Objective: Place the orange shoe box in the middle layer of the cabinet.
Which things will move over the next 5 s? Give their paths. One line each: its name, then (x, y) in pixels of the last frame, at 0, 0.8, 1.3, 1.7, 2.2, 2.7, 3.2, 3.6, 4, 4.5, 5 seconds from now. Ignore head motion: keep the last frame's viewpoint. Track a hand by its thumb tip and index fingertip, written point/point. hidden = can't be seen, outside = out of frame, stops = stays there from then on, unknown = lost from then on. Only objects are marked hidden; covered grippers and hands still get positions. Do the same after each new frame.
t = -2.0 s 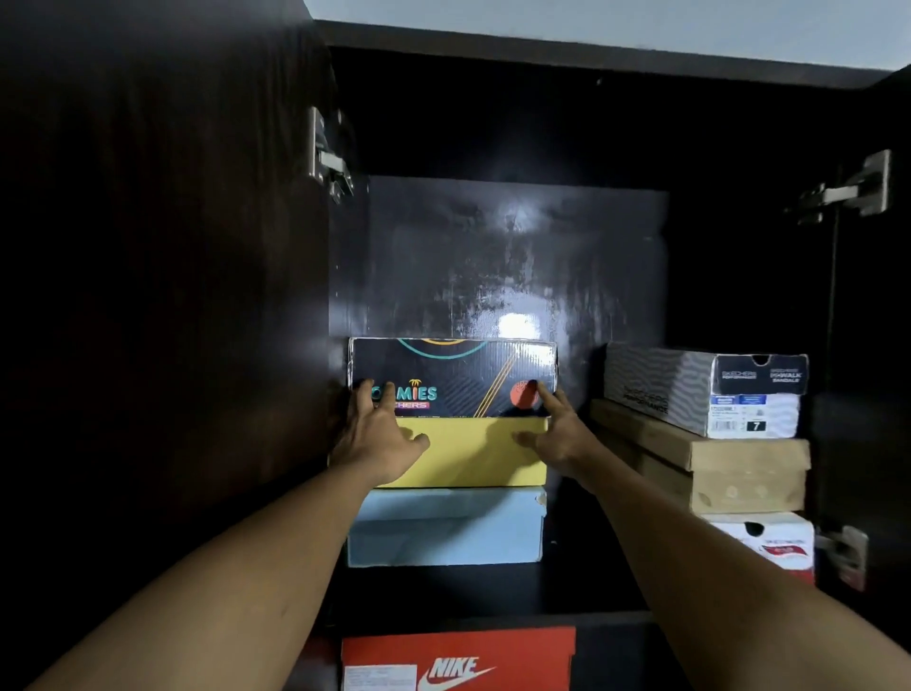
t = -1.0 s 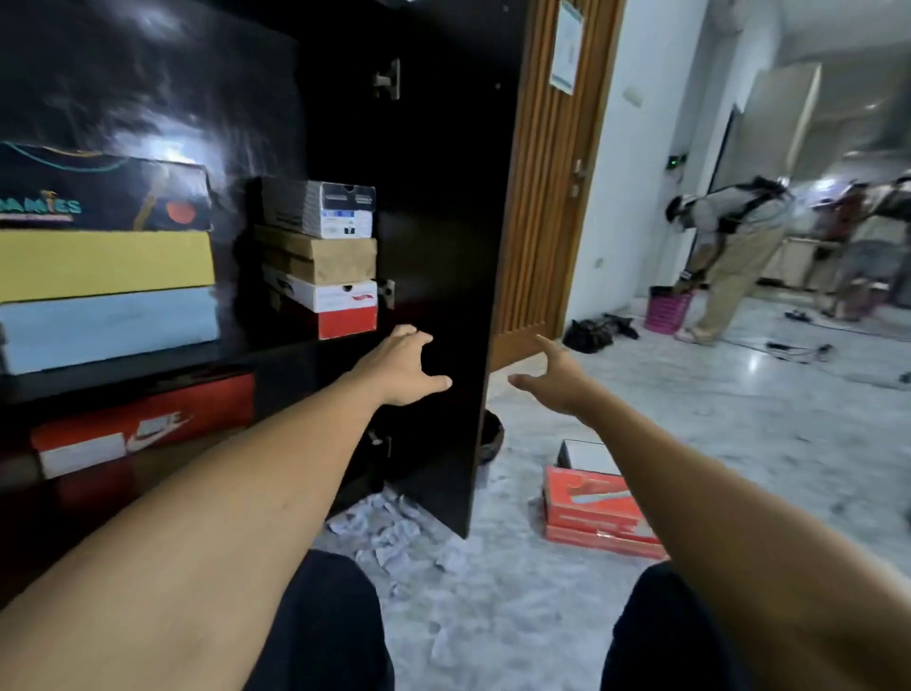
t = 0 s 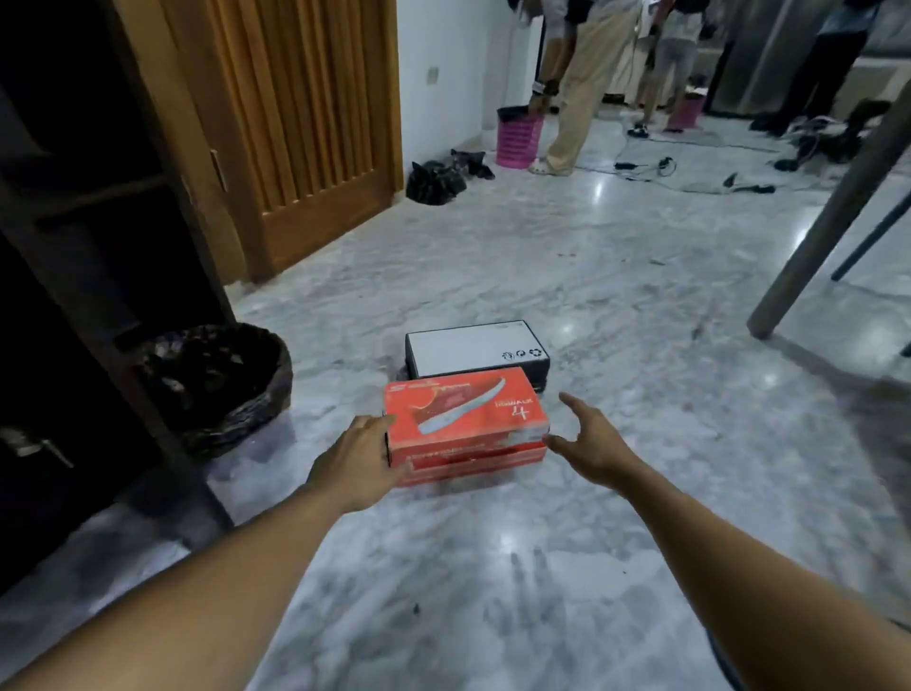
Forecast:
orange Skechers shoe box: (465, 423) (463, 419) (467, 417) (461, 447) (459, 445) (457, 474) (462, 453) (477, 305) hidden hidden hidden
left hand: (419, 462)/(402, 417) (418, 473)/(386, 416) (415, 451)/(380, 407) (401, 463)/(366, 439) (397, 495)/(362, 453) (428, 527)/(378, 460) (428, 500)/(388, 438) (398, 393)/(316, 255) unknown
right hand: (549, 440)/(565, 398) (517, 459)/(538, 410) (522, 453)/(547, 406) (514, 464)/(551, 435) (511, 498)/(550, 444) (496, 526)/(525, 461) (509, 494)/(540, 432) (565, 401)/(646, 278) unknown

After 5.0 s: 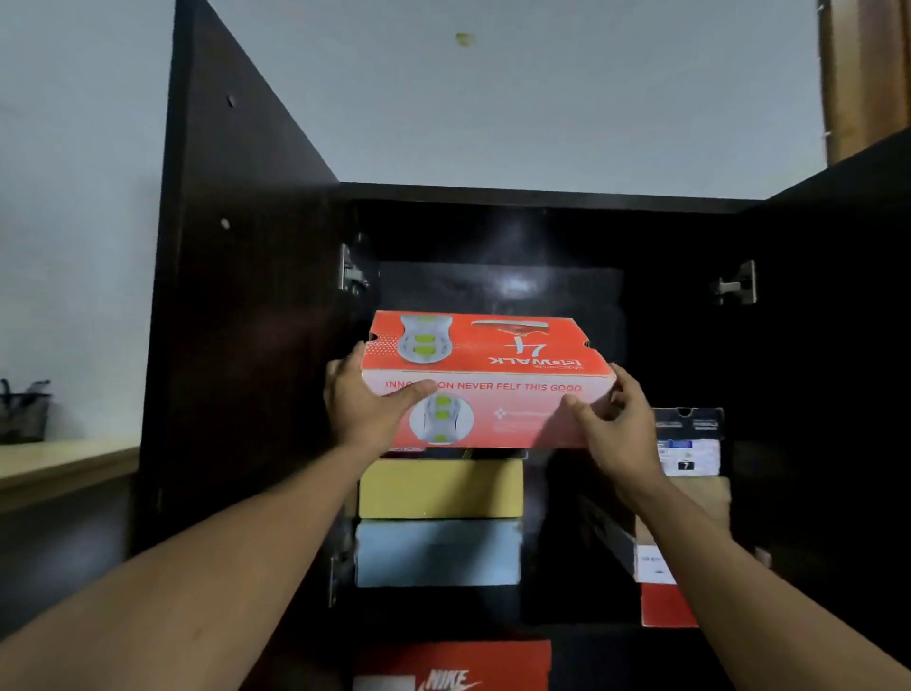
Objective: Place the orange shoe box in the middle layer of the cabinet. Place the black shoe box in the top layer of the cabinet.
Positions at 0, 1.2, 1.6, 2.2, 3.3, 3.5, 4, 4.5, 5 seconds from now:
orange Skechers shoe box: (487, 379) (445, 371) (455, 373) stops
left hand: (434, 384)/(384, 350) (432, 417)/(397, 385) (484, 466)/(451, 428) outside outside outside outside outside outside
right hand: (570, 400)/(601, 366) (484, 421)/(507, 390) (555, 468)/(601, 431) outside unknown

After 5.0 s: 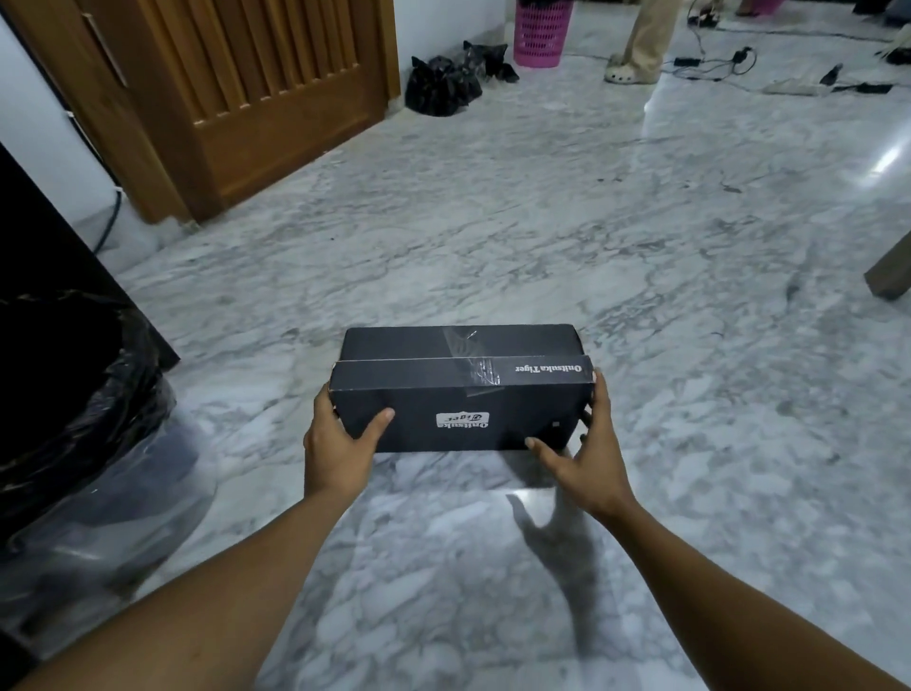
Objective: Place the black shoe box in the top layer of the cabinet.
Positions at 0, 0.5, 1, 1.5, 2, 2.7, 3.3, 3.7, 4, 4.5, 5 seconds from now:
black Onitsuka Tiger shoe box: (461, 388) (464, 392) (456, 421) (440, 434) hidden hidden hidden hidden hidden hidden hidden
left hand: (389, 409)/(342, 378) (408, 425)/(342, 373) (407, 491)/(339, 403) (373, 514)/(279, 402) unknown
right hand: (532, 443)/(592, 369) (524, 450)/(591, 371) (514, 475)/(557, 396) (525, 498)/(570, 401) unknown

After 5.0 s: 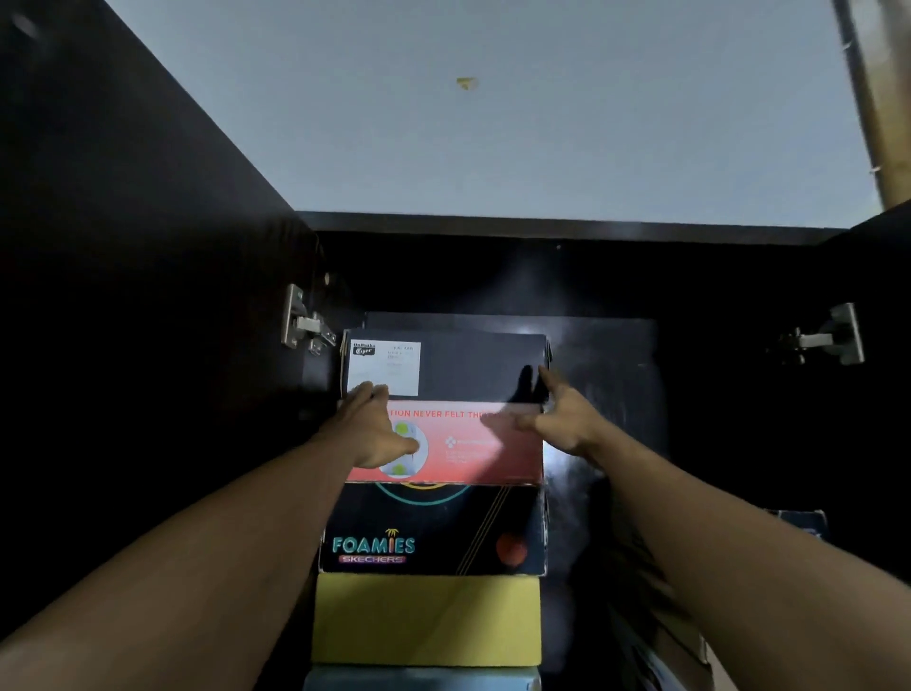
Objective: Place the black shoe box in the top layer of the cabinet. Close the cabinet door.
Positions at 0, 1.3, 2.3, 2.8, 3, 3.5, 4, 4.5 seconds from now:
dark wooden cabinet door: (149, 370) (24, 645) (404, 614) (401, 591) (401, 584) (417, 603) stops
dark wooden cabinet door: (875, 427) (875, 427) (875, 427) (875, 427) (875, 427) (875, 427) outside (867, 600)
left hand: (419, 441)/(380, 378) outside (450, 653)/(456, 507) (412, 660)/(439, 534) (415, 660)/(439, 537) outside/(678, 593) outside outside

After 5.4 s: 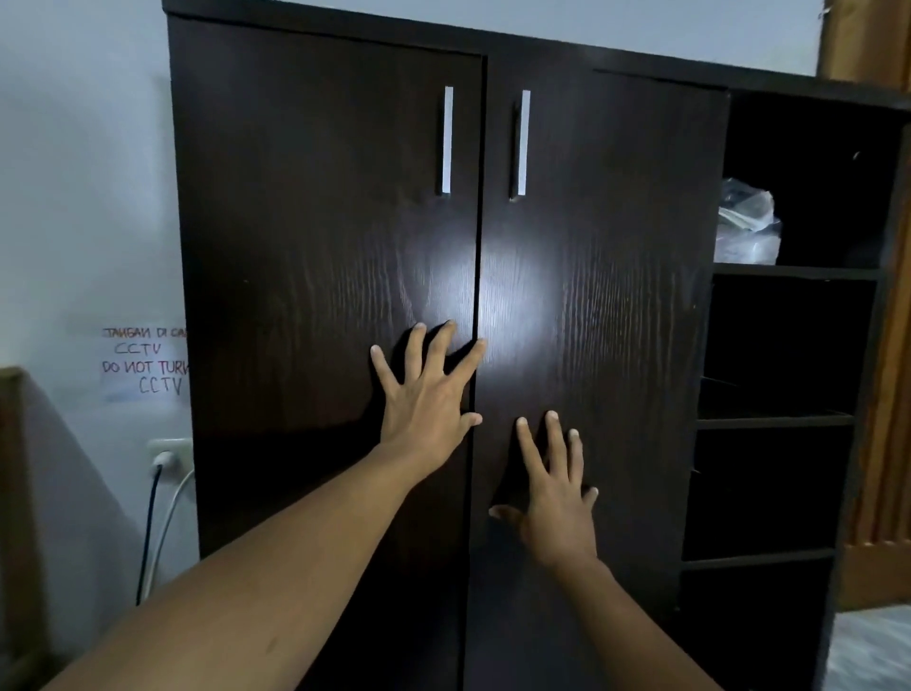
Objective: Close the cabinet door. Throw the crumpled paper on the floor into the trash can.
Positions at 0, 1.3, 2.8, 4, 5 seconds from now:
dark wooden cabinet door: (591, 378) outside stops
left hand: (478, 411)/(479, 333) (344, 639)/(378, 554) outside outside outside
right hand: (495, 506)/(528, 414) (466, 597)/(495, 509) outside outside outside

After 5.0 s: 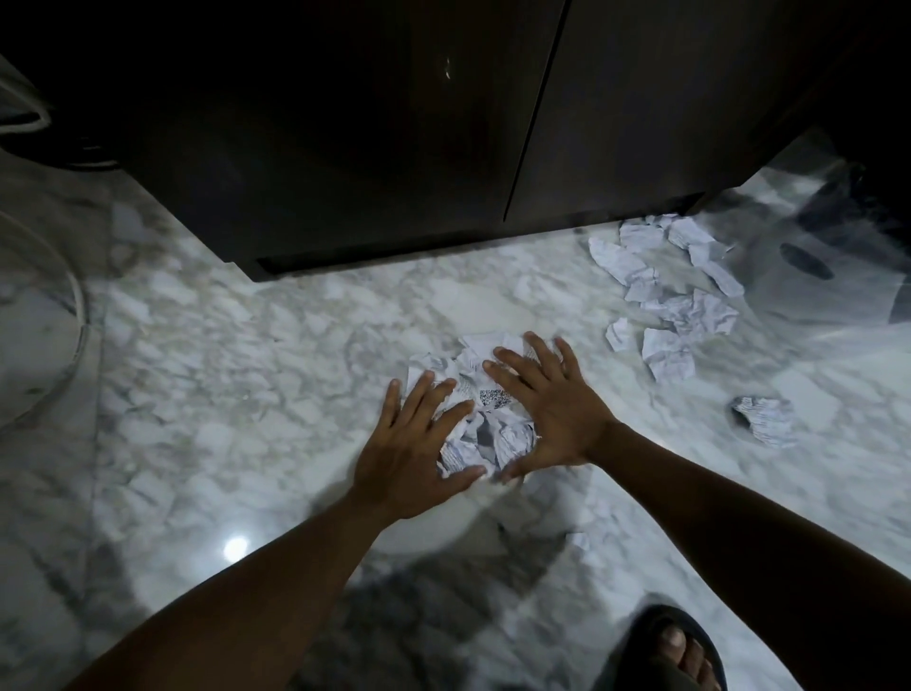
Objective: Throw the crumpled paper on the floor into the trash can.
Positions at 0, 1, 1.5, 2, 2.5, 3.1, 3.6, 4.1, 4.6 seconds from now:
bunch of crumpled paper scraps: (441, 420) (440, 439) (455, 443) (465, 448) (451, 442) (455, 435) (457, 442) (468, 449) (485, 452)
bunch of crumpled paper scraps: (508, 410) (562, 447) (575, 473) (569, 451) (564, 447) (565, 451) (560, 453) (559, 455) (631, 479)
left hand: (484, 463)/(465, 404) (454, 435)/(449, 422) (451, 446)/(465, 425) (499, 472)/(457, 440) (465, 465)/(482, 434) (476, 445)/(474, 414) (476, 447)/(475, 430) (471, 443)/(470, 428) (486, 431)/(486, 408)
right hand: (501, 477)/(489, 366) (537, 461)/(536, 407) (528, 496)/(551, 438) (535, 452)/(541, 427) (549, 460)/(538, 433) (537, 448)/(541, 440) (543, 447)/(547, 441) (542, 445)/(548, 441) (583, 425)/(582, 418)

